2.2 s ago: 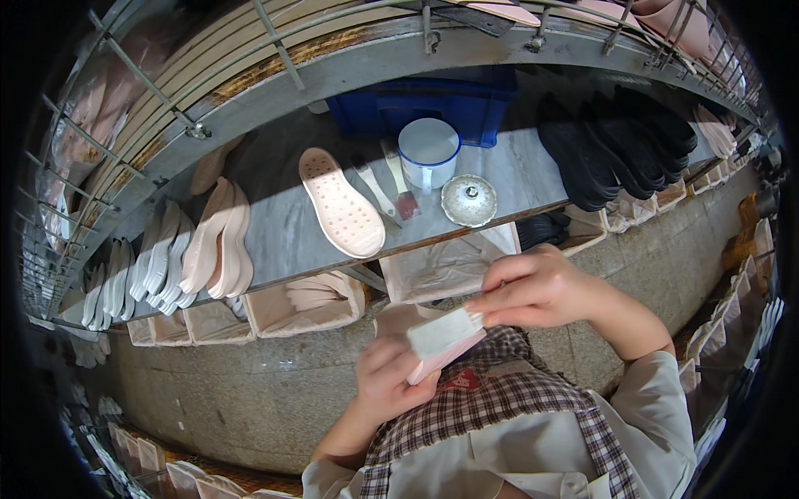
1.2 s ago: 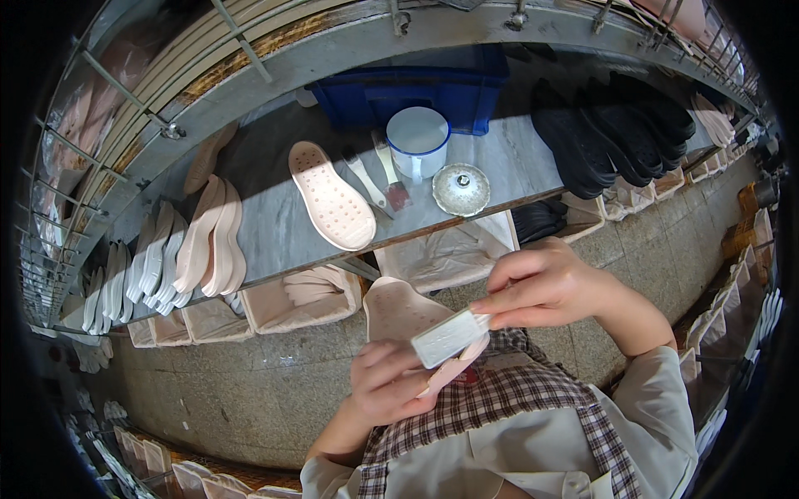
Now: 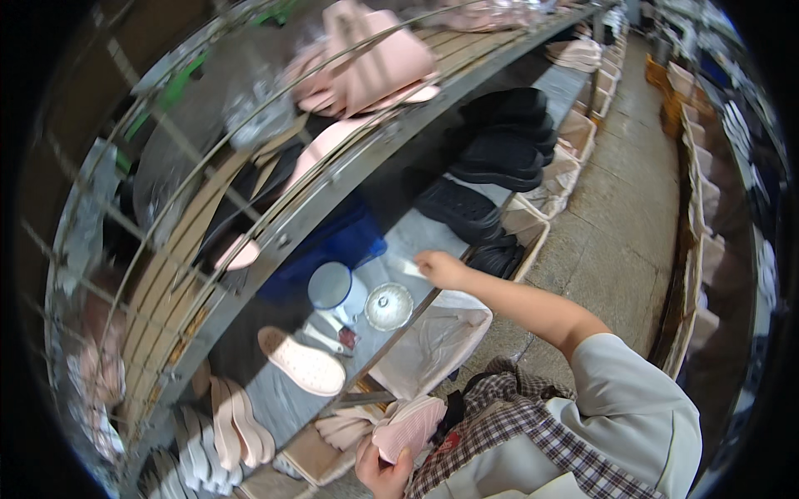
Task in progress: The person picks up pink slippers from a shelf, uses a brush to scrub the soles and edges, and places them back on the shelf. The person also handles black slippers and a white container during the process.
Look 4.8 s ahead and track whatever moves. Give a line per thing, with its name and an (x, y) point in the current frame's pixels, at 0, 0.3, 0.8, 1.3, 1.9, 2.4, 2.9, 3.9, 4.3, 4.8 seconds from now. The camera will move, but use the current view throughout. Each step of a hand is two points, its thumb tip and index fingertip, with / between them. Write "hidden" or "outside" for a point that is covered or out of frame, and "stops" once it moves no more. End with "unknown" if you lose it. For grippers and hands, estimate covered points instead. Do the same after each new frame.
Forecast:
pink slipper sole: (406, 418) (402, 400) (434, 354) (475, 302) (426, 356) (422, 418) outside hidden outside outside
pink slipper sole: (411, 432) (397, 425) (402, 376) (434, 324) (379, 317) (383, 399) outside outside outside outside
left hand: (403, 449)/(380, 431) (369, 439)/(337, 412) (328, 325)/(332, 277) (438, 333)/(412, 309) (458, 393)/(398, 378) (445, 433)/(391, 430) outside outside outside outside
right hand: (424, 267)/(417, 259) (408, 308)/(401, 304) (438, 355)/(415, 371) (482, 333)/(452, 333) (469, 381)/(440, 332) (457, 435)/(419, 401) outside outside outside outside

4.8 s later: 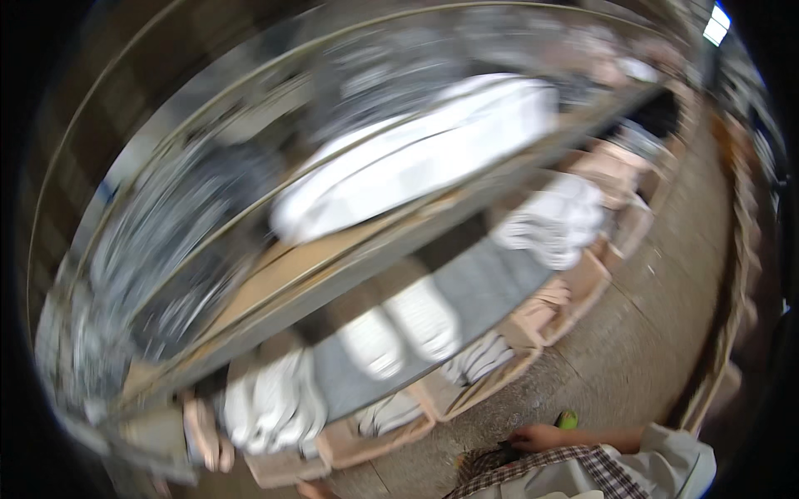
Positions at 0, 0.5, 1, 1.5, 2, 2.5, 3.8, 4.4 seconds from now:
black slipper sole: (658, 130) (658, 130) (658, 130) (658, 130) (658, 130) (653, 125) (677, 103) (657, 124)
left hand: (296, 454)/(306, 447) (611, 334)/(605, 329) (663, 247)/(659, 238) (682, 141)/(677, 124) (666, 120)/(657, 118) (676, 135)/(662, 133) (661, 157)/(658, 158) (664, 146)/(653, 150)
right hand: (512, 447)/(509, 441) (649, 366)/(645, 363) (683, 274)/(680, 274) (695, 212)/(692, 213) (681, 152)/(677, 138) (662, 144)/(657, 136) (695, 121)/(682, 121) (665, 132)/(653, 132)

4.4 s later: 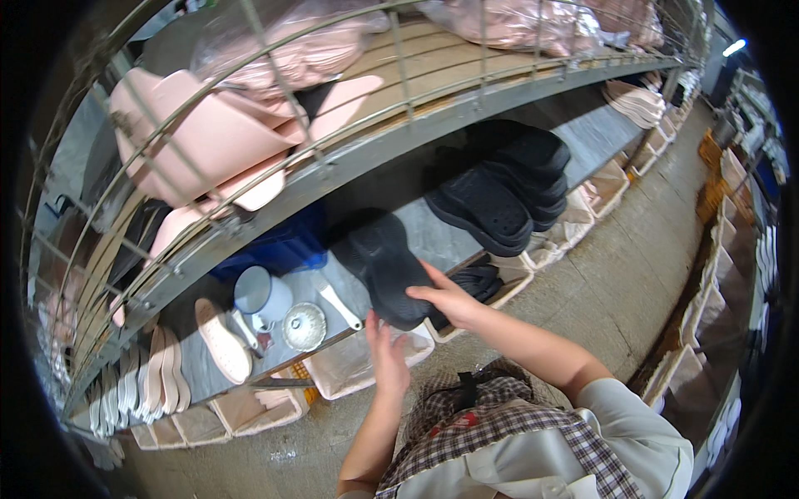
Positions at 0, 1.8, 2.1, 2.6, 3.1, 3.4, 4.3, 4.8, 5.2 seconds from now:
black slipper sole: (393, 268) (413, 265) stops
pink slipper sole: hidden (542, 74) (542, 74) (525, 73) (547, 86) (637, 132) (666, 181) (661, 190) (659, 192)
pink slipper sole: hidden (537, 85) (537, 85) (531, 84) (550, 101) (638, 152) (666, 199) (660, 207) (657, 208)
left hand: (384, 329)/(373, 313) (488, 226)/(456, 216) (591, 227)/(591, 200) (523, 86)/(508, 88) (541, 114)/(533, 112) (636, 175)/(615, 162) (642, 189)/(638, 198) (634, 201)/(633, 210) (633, 202)/(631, 211)
right hand: (413, 290)/(413, 262) (541, 177)/(528, 174) (587, 250)/(584, 251) (618, 268)/(617, 269) (621, 219)/(618, 219) (641, 166)/(623, 164) (663, 192)/(646, 192) (661, 198)/(644, 200) (658, 200)/(643, 202)

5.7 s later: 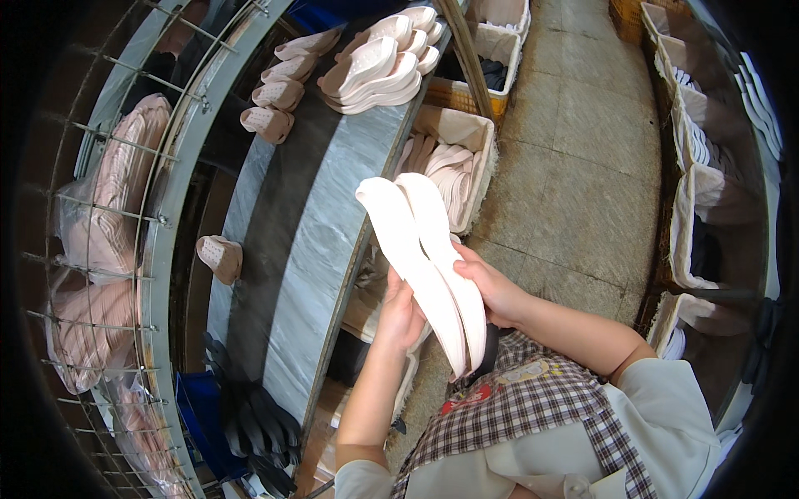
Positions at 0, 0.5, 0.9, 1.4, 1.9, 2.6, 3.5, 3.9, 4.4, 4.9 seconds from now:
pink slipper sole: (412, 274) (396, 272) (386, 276) (372, 296) (373, 299) (380, 300) (366, 299) (352, 299) (354, 293) (356, 328)
pink slipper sole: (446, 264) (434, 251) (431, 247) (420, 253) (421, 253) (424, 264) (412, 256) (398, 251) (396, 229) (480, 179)
left hand: (414, 270)/(411, 251) (412, 275)/(398, 248) (411, 279)/(392, 249) (392, 280)/(396, 250) (398, 283)/(396, 256) (387, 273)/(402, 255) (383, 282)/(374, 259) (388, 282)/(366, 264) (371, 293)/(362, 276) (349, 326)/(366, 307)
right hand: (456, 264)/(434, 245) (456, 278)/(434, 242) (455, 300)/(435, 248) (452, 326)/(431, 257) (456, 329)/(436, 260) (469, 274)/(434, 268) (461, 274)/(432, 273) (462, 300)/(435, 275) (462, 270)/(447, 228) (511, 197)/(456, 221)

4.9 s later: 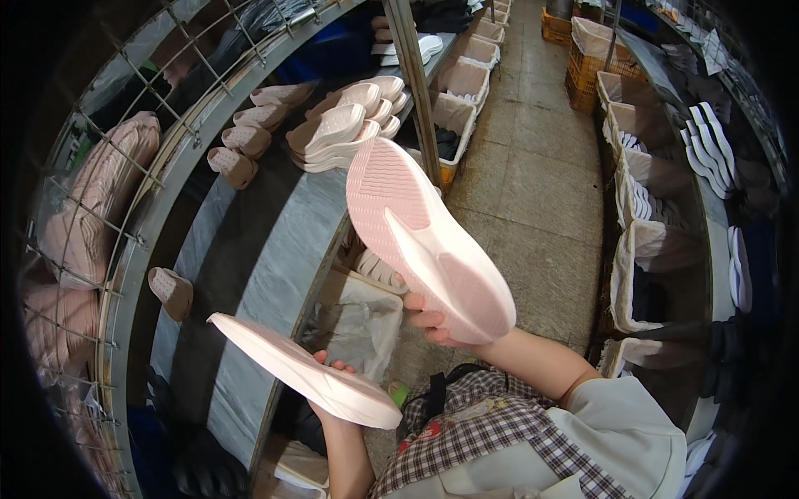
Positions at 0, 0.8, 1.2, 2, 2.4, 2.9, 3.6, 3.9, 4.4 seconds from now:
pink slipper sole: (308, 372) (283, 433) (254, 454) (315, 483) outside outside outside hidden hidden
pink slipper sole: (427, 243) (341, 294) (268, 300) (255, 320) (255, 320) (255, 320) hidden hidden hidden
left hand: (299, 372)/(315, 355) (277, 433)/(282, 406) (243, 456)/(250, 420) (321, 493)/(297, 477) outside outside outside unknown
right hand: (453, 260)/(404, 279) (374, 301)/(332, 350) (280, 298)/(281, 303) (269, 447)/(246, 429) outside outside outside outside unknown

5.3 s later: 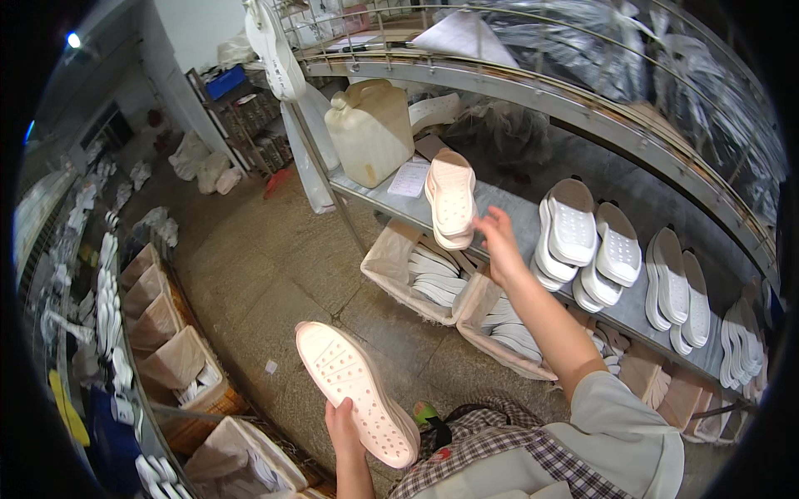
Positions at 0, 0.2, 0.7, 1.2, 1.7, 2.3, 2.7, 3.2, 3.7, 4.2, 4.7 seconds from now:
pink slipper sole: (453, 193) (454, 196) (428, 214) (400, 261) (388, 273) (408, 274) (405, 279) (400, 276) (415, 269) (412, 274) (418, 278)
pink slipper sole: (356, 392) (353, 344) (362, 263) (347, 269) (344, 272) (363, 273) (361, 275) (343, 262) (346, 267) (341, 265) (346, 270)
left hand: (348, 400)/(344, 386) (342, 348)/(342, 337) (359, 277)/(347, 264) (340, 278)/(333, 258) (335, 283)/(328, 259) (353, 283)/(348, 263) (356, 278)/(350, 260) (348, 267)/(328, 247) stops
right hand: (476, 219)/(488, 209) (466, 183)/(482, 187) (462, 236)/(462, 203) (421, 264)/(432, 243) (408, 279)/(425, 259) (428, 279)/(445, 259) (428, 280)/(445, 262) (426, 279)/(443, 263) (442, 277)/(460, 266) (439, 280)/(457, 270) (442, 286)/(463, 274)

